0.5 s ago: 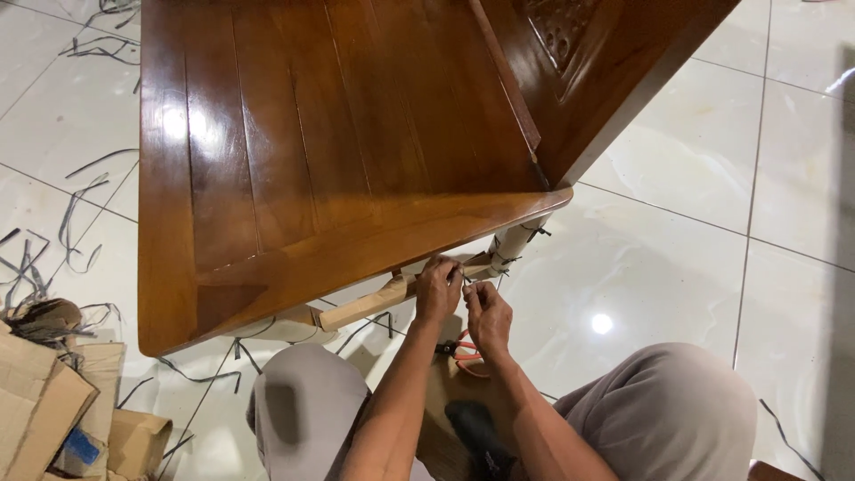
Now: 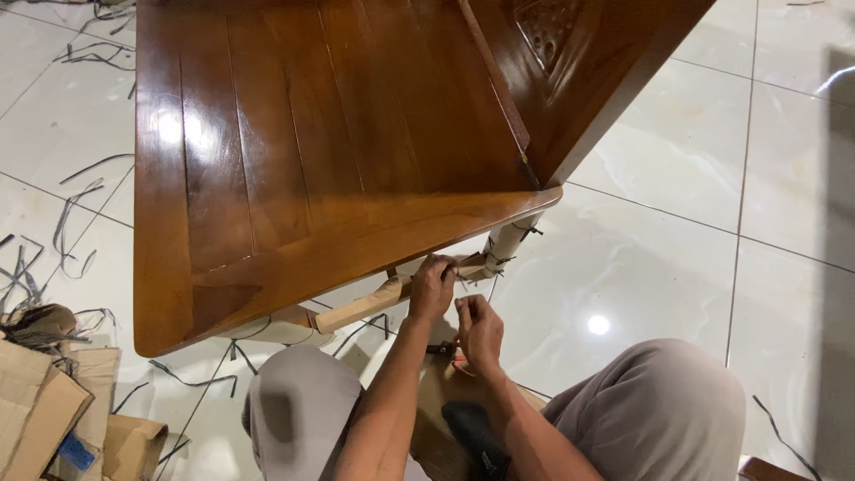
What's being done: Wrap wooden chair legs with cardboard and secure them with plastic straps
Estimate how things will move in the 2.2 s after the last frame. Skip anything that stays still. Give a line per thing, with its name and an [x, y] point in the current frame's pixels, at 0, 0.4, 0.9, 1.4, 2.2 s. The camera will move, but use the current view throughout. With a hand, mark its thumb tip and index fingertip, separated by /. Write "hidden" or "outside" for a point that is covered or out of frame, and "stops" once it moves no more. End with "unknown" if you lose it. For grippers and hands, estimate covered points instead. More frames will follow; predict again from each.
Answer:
thin black plastic strap: [458, 283] [453, 308] [452, 314] stops
left hand: [454, 268]/[458, 265] [455, 271]/[456, 267] [458, 284]/[456, 268] [460, 277]/[458, 269] [454, 273]/[455, 265]
right hand: [459, 303]/[459, 309] [444, 340]/[447, 345] [448, 354]/[452, 359] [451, 362]/[454, 363] [447, 368]/[449, 372]

